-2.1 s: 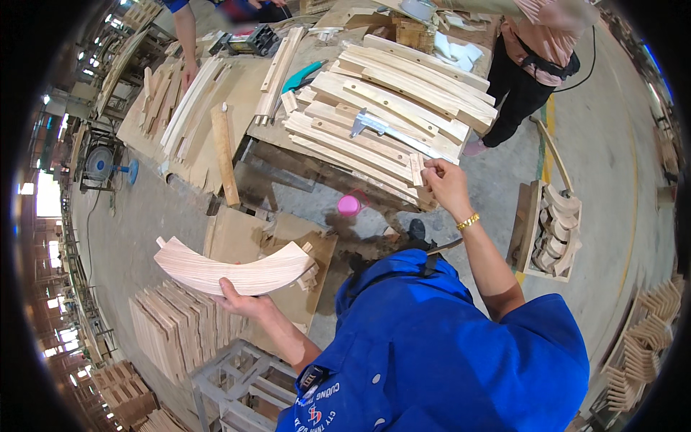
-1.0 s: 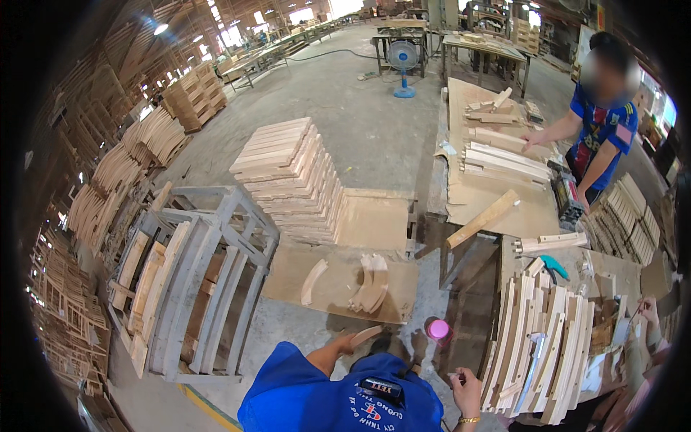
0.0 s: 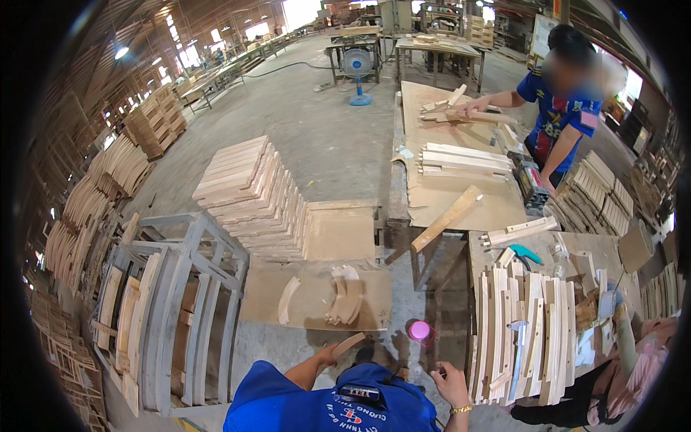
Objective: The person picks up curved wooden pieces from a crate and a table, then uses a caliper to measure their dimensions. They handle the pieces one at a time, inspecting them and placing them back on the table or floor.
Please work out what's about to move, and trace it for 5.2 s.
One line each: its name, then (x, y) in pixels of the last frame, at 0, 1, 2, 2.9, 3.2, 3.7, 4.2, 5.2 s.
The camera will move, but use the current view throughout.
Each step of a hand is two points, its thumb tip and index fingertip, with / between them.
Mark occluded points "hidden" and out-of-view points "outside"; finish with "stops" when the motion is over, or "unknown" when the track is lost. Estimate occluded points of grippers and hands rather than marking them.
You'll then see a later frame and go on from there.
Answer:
curved wooden piece with end tenons: (347, 345) (346, 349) (347, 349) (422, 338) (461, 347) (458, 360) (409, 293) (369, 295)
left hand: (341, 368)/(345, 343) (343, 373)/(344, 347) (342, 371)/(347, 350) (403, 349)/(430, 332) (427, 352)/(458, 337) (428, 352)/(460, 338) (412, 311)/(420, 298) (383, 300)/(365, 278)
right hand: (433, 373)/(438, 365) (431, 375)/(436, 366) (429, 377)/(435, 369) (472, 371)/(477, 367) (503, 383)/(508, 377) (492, 385)/(496, 378) (454, 355)/(458, 346) (384, 352)/(395, 340)

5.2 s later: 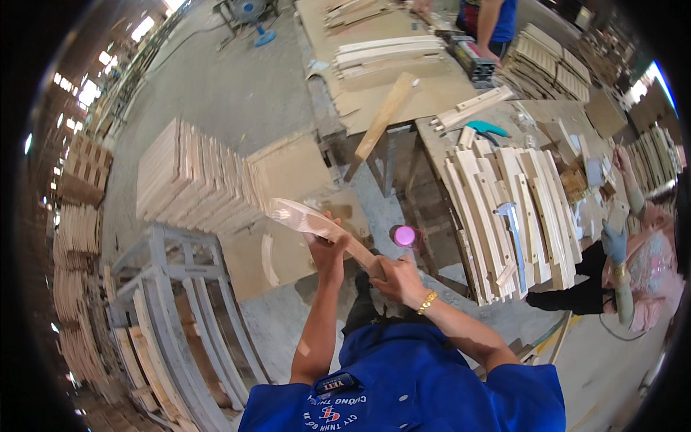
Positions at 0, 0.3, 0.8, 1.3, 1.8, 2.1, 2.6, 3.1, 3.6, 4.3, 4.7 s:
curved wooden piece with end tenons: (329, 230) (279, 243) (261, 244) (289, 306) (328, 323) (333, 322) (322, 318) (334, 318) (367, 321) (443, 319) (441, 313)
long yellowish wooden stick: (384, 117) (384, 117) (403, 117) (431, 275) (430, 384) (426, 395) (408, 399) (397, 410) (404, 403) (423, 358) (431, 351)
left hand: (345, 231)/(317, 214) (292, 236)/(270, 229) (266, 246)/(243, 238) (309, 319)/(309, 302) (332, 339)/(337, 322) (330, 340)/(336, 323) (318, 338)/(326, 322) (324, 336)/(331, 320) (357, 335)/(368, 316) (433, 320)/(445, 315) (432, 320)/(444, 312)
right hand: (373, 283)/(378, 266) (361, 182)/(379, 161) (387, 143)/(391, 145) (411, 298)/(428, 288) (417, 394)/(422, 393) (408, 402)/(411, 401) (389, 408)/(396, 407) (378, 418)/(383, 418) (387, 414)/(391, 412) (413, 353)/(414, 350) (423, 345)/(424, 343)

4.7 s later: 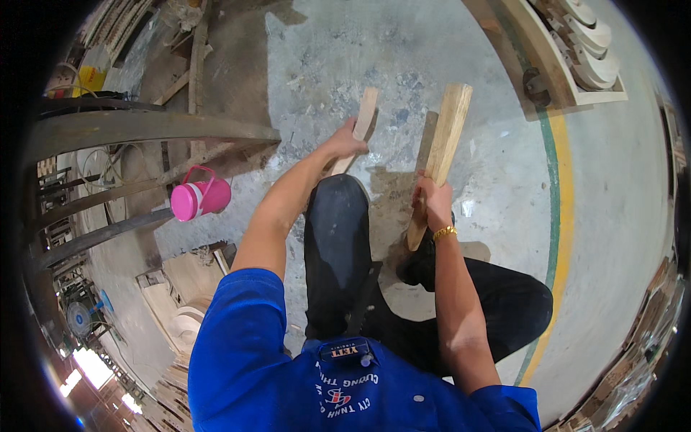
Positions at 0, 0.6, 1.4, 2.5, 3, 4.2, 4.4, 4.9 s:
curved wooden piece with end tenons: (360, 127) (359, 122) (397, 142) hidden hidden (371, 145) (364, 140) (367, 139)
long yellowish wooden stick: (439, 164) (503, 86) (481, 56) hidden outside (377, 140) (452, 30) (573, 32)
left hand: (370, 149)/(361, 121) (370, 138)/(365, 111) (386, 144)/(383, 125) (462, 166)/(449, 145) (419, 154)/(401, 140) (370, 156)/(369, 134) stops
right hand: (421, 180)/(418, 176) (428, 110)/(426, 106) (440, 136)/(442, 134) (414, 71)/(407, 85) (379, 91)/(383, 104) (377, 173)/(384, 175) (404, 108)/(419, 91) (533, 21)/(527, 22)

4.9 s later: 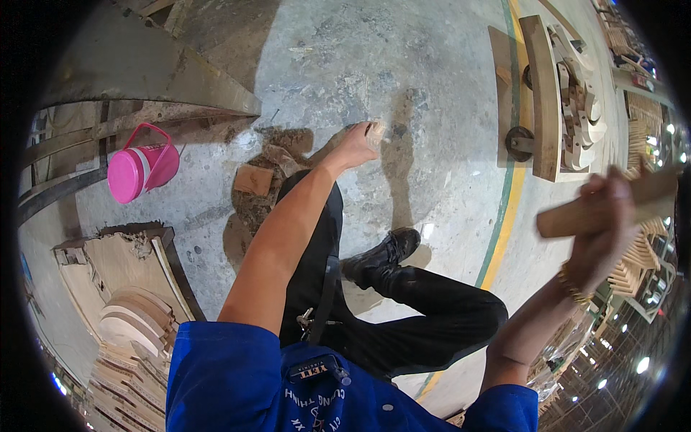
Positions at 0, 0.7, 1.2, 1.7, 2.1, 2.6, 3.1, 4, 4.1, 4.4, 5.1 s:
curved wooden piece with end tenons: (374, 134) (374, 134) (350, 129) (328, 150) (359, 196) (357, 190) (357, 181) (348, 177) (347, 177) (341, 178) (356, 177)
long yellowish wooden stick: (621, 203) (535, 192) (600, 245) (572, 304) (578, 291) (394, 251) (473, 279) (530, 285) (564, 296) (395, 247) (427, 247)
left hand: (376, 152)/(373, 127) (372, 154)/(376, 129) (358, 136)/(358, 108) (290, 150)/(276, 147) (279, 227)/(287, 221) (289, 233)/(289, 215) (289, 232)/(291, 224) (289, 239)/(293, 234) (289, 239)/(293, 234) (288, 240)/(292, 235) (293, 241)/(295, 228)
right hand: (610, 186)/(602, 171) (507, 182)/(508, 180) (562, 231)/(570, 196) (559, 288)/(567, 251) (558, 268)/(564, 242) (386, 262)/(384, 261) (471, 274)/(464, 267) (518, 271)/(512, 257) (554, 280)/(552, 260) (388, 276)/(382, 275) (405, 260)/(400, 263)

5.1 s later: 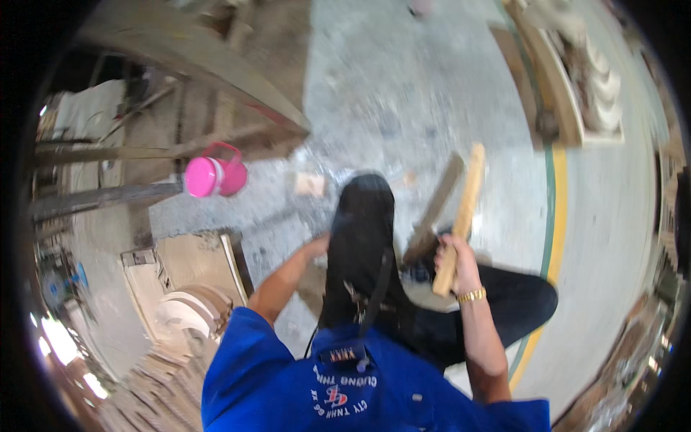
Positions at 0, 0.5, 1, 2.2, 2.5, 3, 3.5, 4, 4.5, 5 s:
curved wooden piece with end tenons: (402, 180) (383, 168) (394, 103) hidden hidden (479, 129) (458, 112) (390, 113) (356, 154) (342, 169)
long yellowish wooden stick: (462, 218) (433, 202) (512, 194) stops
steel vernier caliper: hidden hidden hidden hidden hidden (404, 72) (491, 115) (500, 107) (520, 145) (504, 185)
left hand: (349, 240)/(352, 232) (352, 218)/(345, 197) (391, 177)/(374, 133) unknown
right hand: (446, 236)/(443, 242) (438, 207)/(451, 188) (461, 168)/(480, 139) (432, 109)/(422, 72) (486, 117)/(451, 88) (471, 148)/(440, 121) (447, 134)/(447, 129) (494, 129)/(506, 96) (514, 154)/(527, 131) (497, 201)/(508, 167)

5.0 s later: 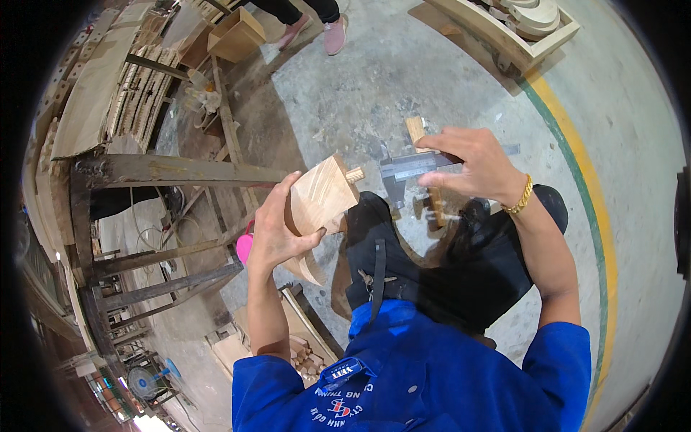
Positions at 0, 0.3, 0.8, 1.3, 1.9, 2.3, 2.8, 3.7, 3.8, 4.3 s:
curved wooden piece with end tenons: (308, 214) (309, 215) (319, 220) (321, 220) (328, 220) (328, 221) (282, 232) (285, 211) (291, 209) (225, 237)
steel vernier caliper: (434, 162) (433, 155) (426, 178) (420, 183) (420, 188) (421, 189) (443, 134) (388, 185) (375, 198) (382, 189)
left hand: (318, 231)/(297, 172) (320, 236)/(298, 177) (318, 244)/(308, 185) (320, 243)/(309, 187) (326, 242)/(319, 188) (327, 243)/(320, 190) (252, 225)/(218, 210) (289, 215)/(295, 189) (304, 205)/(305, 185) (250, 225)/(237, 201)
right hand: (430, 180)/(426, 146) (434, 169)/(433, 145) (435, 188)/(423, 168) (430, 194)/(421, 175) (427, 198)/(421, 182) (428, 198)/(419, 181) (442, 146)/(437, 125) (371, 206)/(375, 200) (370, 216)/(374, 210) (386, 200)/(379, 172)

